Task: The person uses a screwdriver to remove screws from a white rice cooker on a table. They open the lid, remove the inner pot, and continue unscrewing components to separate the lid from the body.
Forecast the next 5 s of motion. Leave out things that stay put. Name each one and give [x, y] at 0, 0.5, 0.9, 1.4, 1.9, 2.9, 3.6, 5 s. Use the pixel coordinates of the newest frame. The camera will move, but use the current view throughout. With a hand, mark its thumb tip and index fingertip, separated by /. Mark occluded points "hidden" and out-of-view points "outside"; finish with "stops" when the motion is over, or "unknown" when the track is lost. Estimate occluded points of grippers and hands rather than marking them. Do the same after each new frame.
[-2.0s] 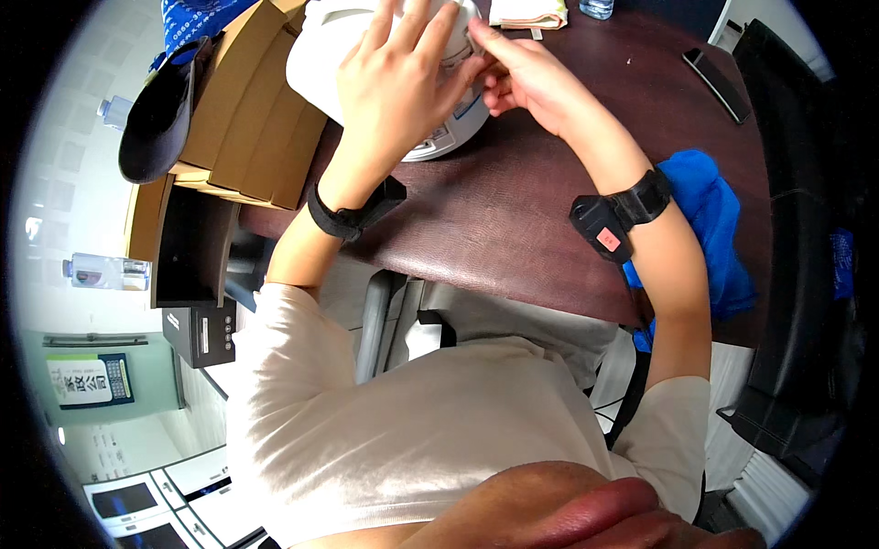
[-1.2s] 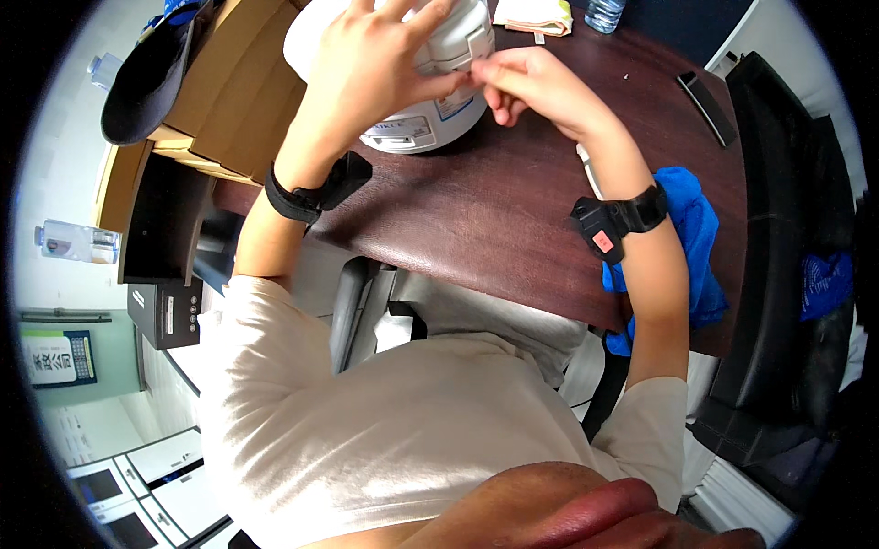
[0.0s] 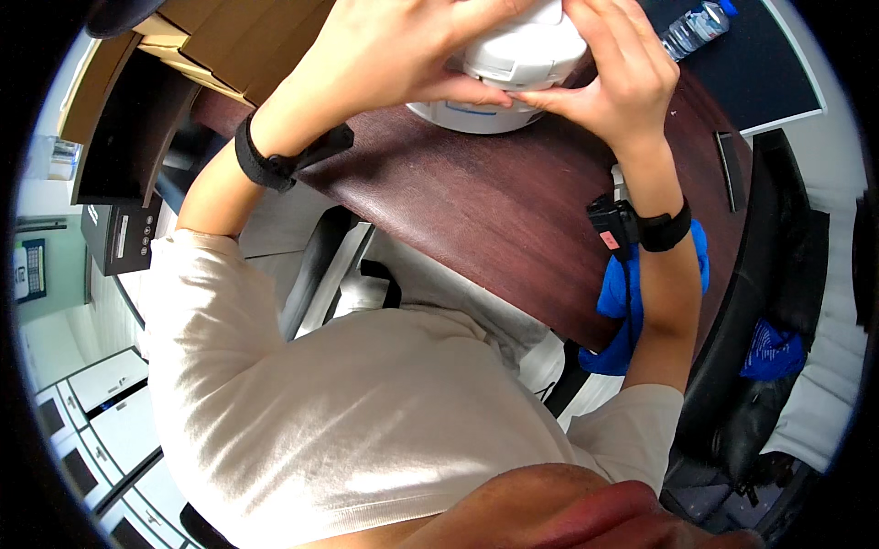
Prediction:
white rice cooker: [488, 52] [489, 39] [485, 43] [494, 22] [503, 29] [507, 5] [500, 17] [489, 6]
left hand: [509, 97]/outside [498, 80]/outside [498, 76]/outside [466, 58]/outside [482, 62]/outside [495, 75]/outside outside outside
right hand: [514, 68]/outside [507, 54]/outside [509, 62]/outside [527, 90]/outside [619, 48]/outside outside outside outside

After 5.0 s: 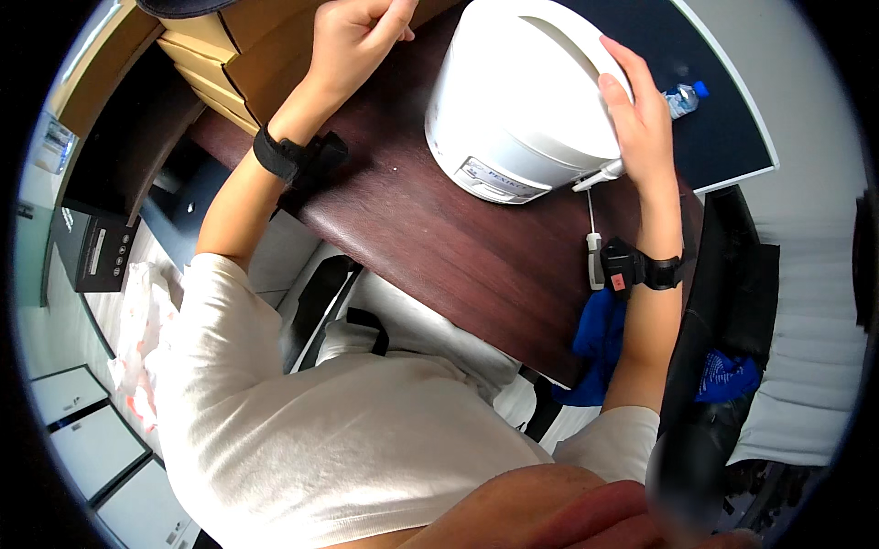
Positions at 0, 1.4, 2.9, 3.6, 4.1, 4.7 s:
white rice cooker: [525, 102] [518, 96] [560, 141] [551, 142] [552, 151] [555, 152]
left hand: outside/[407, 21] outside/[378, 30] [573, 172]/[583, 96] [558, 176]/[597, 97] [555, 171]/[615, 106] [560, 185]/[615, 105]
right hand: [603, 74]/[603, 42] [599, 70]/[597, 38] [595, 167]/[631, 105] [554, 166]/[615, 128] [574, 167]/[620, 130] [575, 179]/[607, 128]

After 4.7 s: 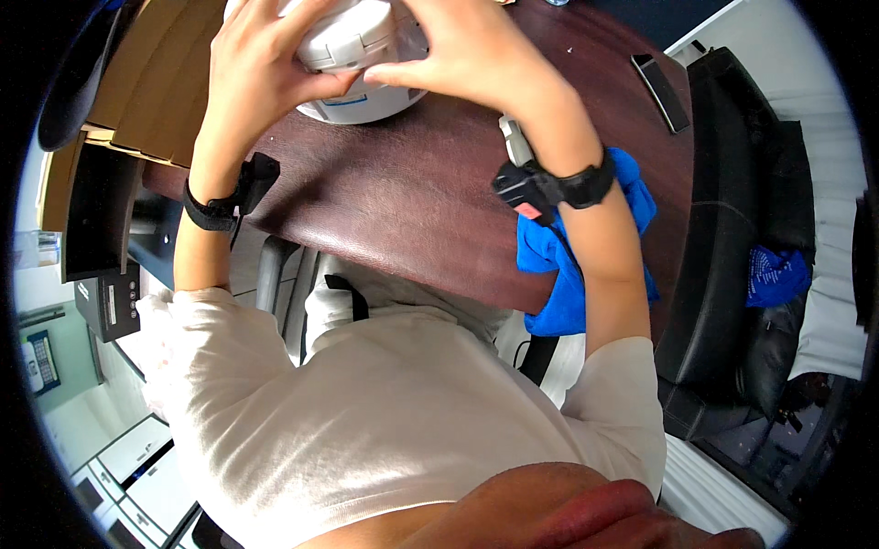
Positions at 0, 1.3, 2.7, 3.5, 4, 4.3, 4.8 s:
gray-handled screwdriver: [512, 135] [512, 135] [496, 111] [501, 137] [502, 144] [502, 146] [485, 163]
small metal screw: [569, 51] hidden hidden [562, 25] stops
left hand: [367, 76]/outside [331, 81]/outside [517, 141]/[507, 127] [514, 171]/[515, 151] [515, 175]/[518, 152] [516, 174]/[518, 153] [511, 169]/[512, 161]
right hand: [375, 60]/outside [567, 42]/[576, 42] [535, 2]/[530, 12] [557, 3]/[558, 21] outside/[562, 14] outside/[563, 11] [555, 3]/[556, 21]

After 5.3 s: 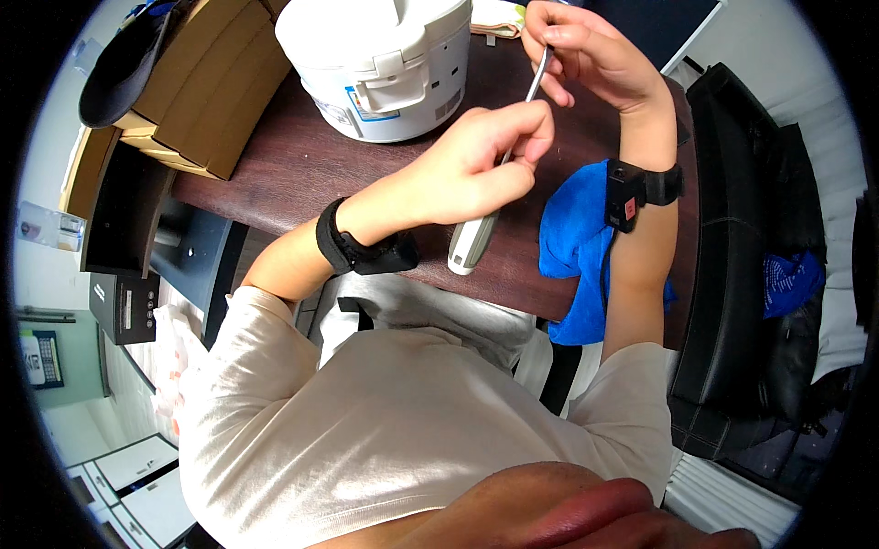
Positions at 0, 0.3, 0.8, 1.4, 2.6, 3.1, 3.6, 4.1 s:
white rice cooker: [378, 62] [378, 62] [378, 62] [378, 62] [378, 62] [382, 69] [379, 79] [379, 86]
gray-handled screwdriver: [504, 162] [506, 162] [499, 164] [464, 177] [446, 210] stops
small metal screw: [548, 44] [549, 46] [507, 60] [465, 77] [411, 95] [425, 85] [421, 79] [404, 79]
left hand: [516, 175]/[518, 160] [514, 184]/[517, 165] [515, 178]/[512, 164] [484, 173]/[478, 162] [400, 106]/[402, 94] [373, 81]/outside [401, 93]/outside [401, 90]/outside
right hand: [541, 27]/[535, 51] [542, 29]/[531, 51] [534, 15]/[519, 36] [465, 73]/[467, 87] [411, 95]/[415, 104] [419, 96]/[434, 87] [414, 94]/[431, 87] [405, 83]/[422, 88]

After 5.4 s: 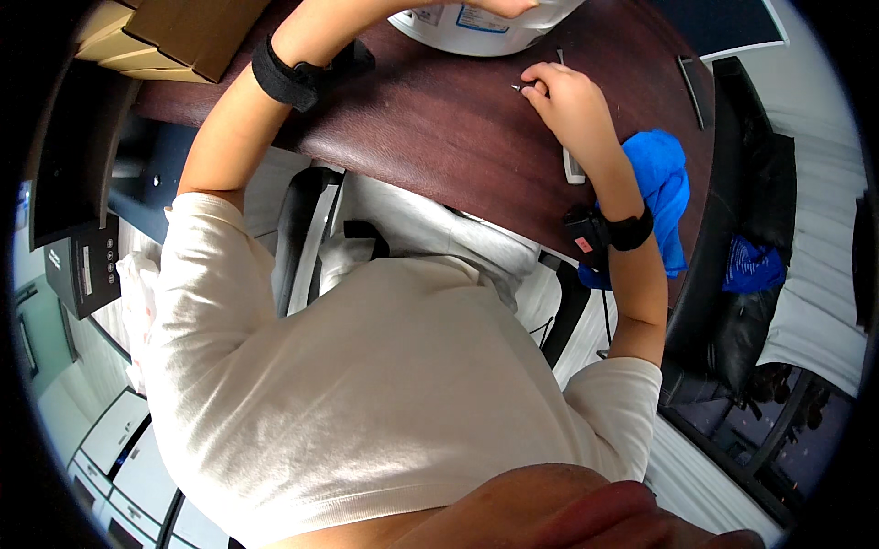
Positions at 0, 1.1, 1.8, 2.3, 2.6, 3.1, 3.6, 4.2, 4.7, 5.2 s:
white rice cooker: [478, 22] outside outside outside outside outside outside outside outside outside
gray-handled screwdriver: [570, 151] [570, 151] [570, 151] [570, 151] [570, 151] [570, 151] [571, 133] [571, 118] [606, 118] [627, 107]
small metal screw: [516, 86] [542, 3] outside outside outside outside outside outside stops
left hand: [513, 4]/outside [538, 13]/outside [537, 2]/outside [540, 7]/outside [536, 3]/outside outside outside outside outside [541, 3]/outside
right hand: [525, 87]/[529, 77] [547, 4]/[549, 3] outside/[534, 6] outside/[533, 25] [566, 6]/[559, 17] outside/[558, 1] outside/[531, 36] [567, 108]/[598, 118] [603, 141]/[616, 127] [619, 133]/[638, 114]

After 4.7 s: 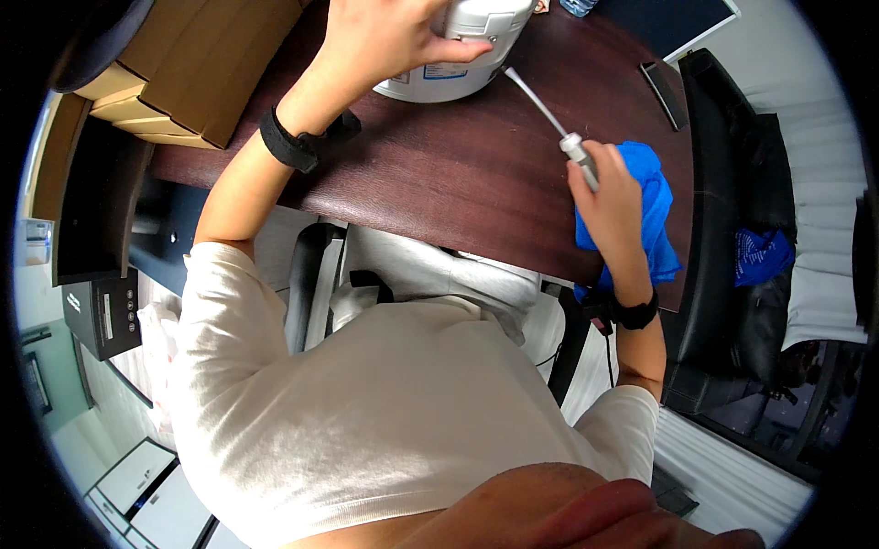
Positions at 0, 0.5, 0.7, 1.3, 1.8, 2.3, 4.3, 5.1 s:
gray-handled screwdriver: [569, 141] [579, 126] [579, 125] [596, 125] [558, 143] [568, 148] [546, 144] [573, 135]
right hand: [571, 164]/[581, 148] [579, 153]/[592, 130] [582, 151]/[592, 129] [598, 157]/[612, 133] [573, 165]/[547, 163] [564, 176]/[575, 159] [568, 159]/[533, 169] [572, 164]/[584, 141]

